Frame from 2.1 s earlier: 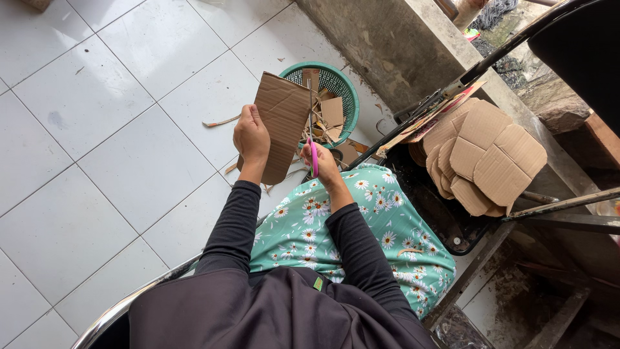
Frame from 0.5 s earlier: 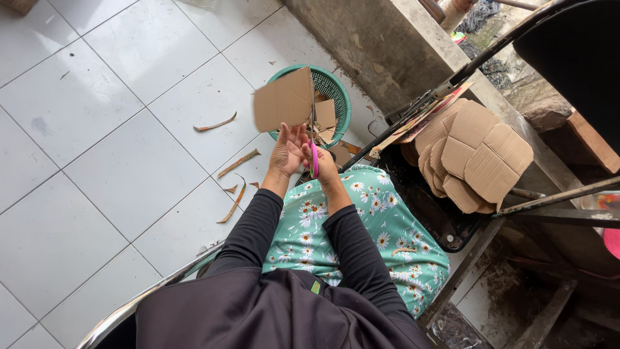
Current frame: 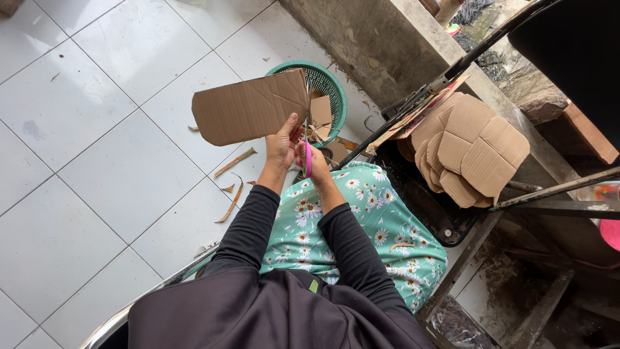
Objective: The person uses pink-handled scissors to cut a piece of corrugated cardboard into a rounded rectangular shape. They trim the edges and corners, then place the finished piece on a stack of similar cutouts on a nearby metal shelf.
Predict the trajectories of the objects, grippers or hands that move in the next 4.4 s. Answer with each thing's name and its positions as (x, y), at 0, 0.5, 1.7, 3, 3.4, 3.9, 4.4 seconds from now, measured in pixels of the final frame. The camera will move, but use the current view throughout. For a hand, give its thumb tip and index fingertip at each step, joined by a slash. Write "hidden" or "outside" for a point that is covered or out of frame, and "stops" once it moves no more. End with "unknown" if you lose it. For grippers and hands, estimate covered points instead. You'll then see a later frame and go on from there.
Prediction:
pink-handled scissors: (307, 139) (304, 139) (306, 140) (292, 141) (329, 152) (405, 212) (405, 244)
small rounded cardboard piece: (251, 107) (245, 97) (249, 79) (233, 107) (267, 96) (384, 132) (388, 151)
left hand: (294, 117)/(293, 119) (284, 121)/(282, 119) (272, 130)/(268, 119) (270, 112)/(267, 112) (305, 129)/(302, 121) (394, 172)/(398, 168) (401, 196)/(404, 191)
right hand: (300, 142)/(296, 156) (297, 144)/(293, 154) (301, 146)/(295, 157) (282, 154)/(282, 154) (321, 165)/(306, 158) (390, 226)/(373, 206) (388, 251)/(385, 236)

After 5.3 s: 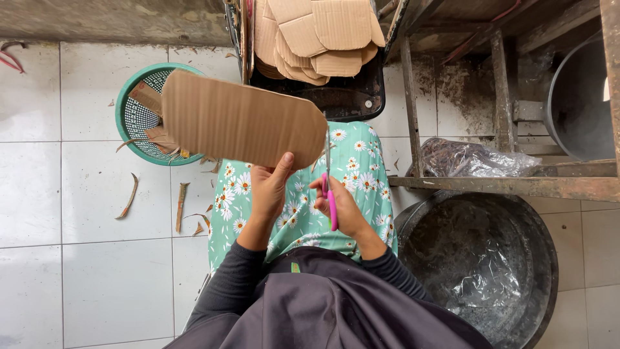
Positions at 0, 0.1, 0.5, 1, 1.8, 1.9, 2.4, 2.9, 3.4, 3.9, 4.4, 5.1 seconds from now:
pink-handled scissors: (327, 176) (333, 170) (328, 170) (329, 150) (327, 161) (319, 168) (309, 182) (322, 174) (323, 180) (324, 175) (325, 180) (319, 193)
small rounded cardboard piece: (243, 118) (251, 105) (240, 105) (212, 114) (232, 100) (217, 101) (243, 143) (262, 152) (281, 164) (278, 162) (277, 166) (244, 176)
left hand: (286, 155)/(281, 141) (283, 155)/(261, 131) (271, 148)/(242, 132) (247, 150)/(218, 137) (230, 147)/(235, 137) (234, 147)/(228, 138) (271, 160)/(270, 150) (243, 141)/(207, 110) (247, 135)/(248, 133) (244, 130)/(247, 130) (259, 128)/(257, 127) (284, 137)/(265, 138)
right hand: (312, 198)/(311, 186) (317, 193)/(316, 183) (315, 191)/(316, 182) (322, 138)/(312, 149) (313, 183)/(311, 177) (306, 191)/(305, 183) (304, 199)/(294, 192) (315, 203)/(321, 187) (307, 207)/(315, 191) (313, 201)/(317, 200) (315, 202)/(314, 202) (311, 219)/(310, 219)

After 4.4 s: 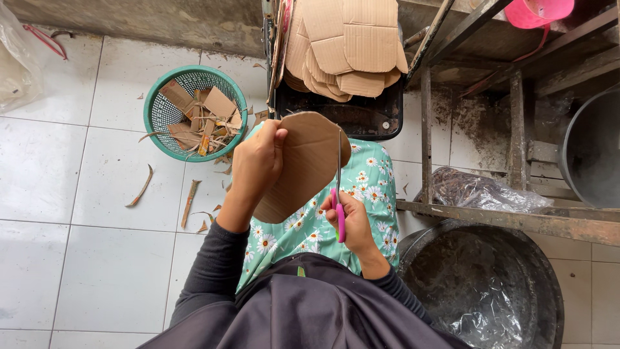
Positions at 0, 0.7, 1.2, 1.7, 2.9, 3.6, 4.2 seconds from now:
pink-handled scissors: (338, 188) (330, 200) (342, 182) (336, 187) (348, 188) (340, 192) (193, 119)
small rounded cardboard piece: (295, 167) (265, 172) (291, 130) (278, 141) (274, 126) (279, 126) (87, 100)
left hand: (284, 130)/(281, 129) (306, 140)/(288, 139) (241, 158)/(232, 156) (310, 169)/(312, 161) (305, 185)/(307, 174) (294, 192)/(299, 169) (126, 141)/(122, 139)
right hand: (326, 208)/(325, 208) (321, 224)/(319, 224) (332, 204)/(327, 205) (325, 209)/(324, 210) (335, 213)/(334, 209) (331, 214)/(328, 212) (190, 132)/(199, 147)

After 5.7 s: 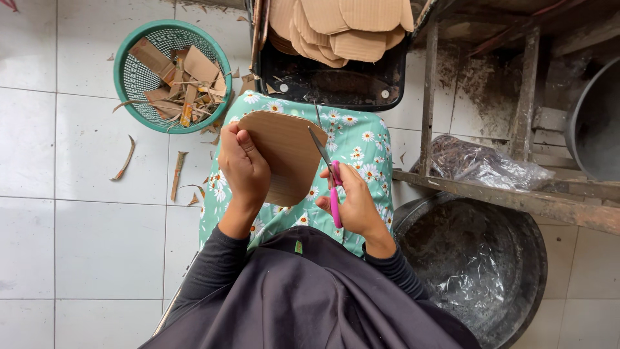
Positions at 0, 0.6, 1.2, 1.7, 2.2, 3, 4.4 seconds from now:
pink-handled scissors: (330, 173) (344, 182) (344, 182) (346, 181) (352, 164) (348, 173) (357, 175)
small rounded cardboard piece: (282, 157) (294, 164) (293, 164) (285, 161) (297, 112) (275, 127) (278, 117)
left hand: (243, 129)/(248, 128) (270, 133)/(271, 129) (281, 129)/(281, 125) (298, 127)/(293, 122) (311, 165)/(311, 147) (331, 163)/(330, 157) (308, 179)/(312, 162)
right hand: (312, 201)/(325, 176) (328, 204)/(336, 187) (326, 207)/(336, 193) (329, 209)/(347, 199) (330, 189)/(341, 184) (327, 193)/(333, 189) (343, 201)/(348, 196)

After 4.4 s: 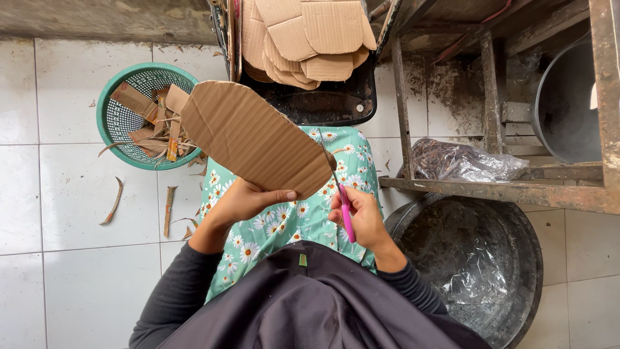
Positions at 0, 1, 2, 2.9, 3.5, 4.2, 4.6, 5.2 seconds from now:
pink-handled scissors: (339, 186) (182, 148) (288, 152) hidden hidden (409, 124) (371, 143) (321, 175)
small rounded cardboard piece: (257, 140) (51, 154) (359, 25) (329, 20) (329, 20) hidden hidden hidden
large creased cardboard sheet: hidden hidden outside outside (360, 126) (290, 67) (222, 32) (252, 10)
left hand: (292, 195)/(295, 178) (136, 177)/(134, 172) (410, 52)/outside outside (345, 225)/(371, 217) (286, 183)/(287, 166) (262, 133)/(270, 124) (291, 134)/(281, 111)
right hand: (329, 212)/(333, 207) (181, 162)/(192, 180) (283, 149)/(277, 157) (285, 159)/(279, 167) (403, 164)/(386, 148) (377, 147)/(377, 140) (361, 157)/(339, 155) (321, 212)/(299, 203)

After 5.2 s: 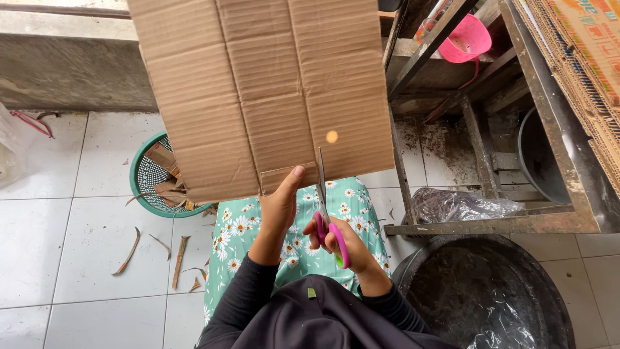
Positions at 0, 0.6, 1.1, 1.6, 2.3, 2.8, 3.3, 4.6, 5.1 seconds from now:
pink-handled scissors: (325, 208) (323, 192) (318, 186) (321, 192) (328, 199) (332, 198) (329, 194) (346, 205) (336, 204)
large creased cardboard sheet: (266, 82) (258, 70) (272, 67) (270, 83) (289, 99) (297, 108) (298, 107) (310, 120) (299, 122)
left hand: (297, 172)/(289, 155) (295, 155)/(290, 140) (296, 153)/(295, 143) (300, 174)/(297, 162) (308, 203)/(311, 209) (305, 217)/(308, 203) (303, 215)/(306, 200) (319, 230)/(320, 224) (312, 231)/(316, 225)
right hand: (325, 242)/(305, 234) (328, 213)/(307, 216) (312, 204)/(305, 212) (317, 210)/(306, 218) (326, 220)/(305, 218) (328, 219)/(316, 201) (332, 215)/(322, 223) (341, 216)/(321, 215) (332, 220)/(312, 214)

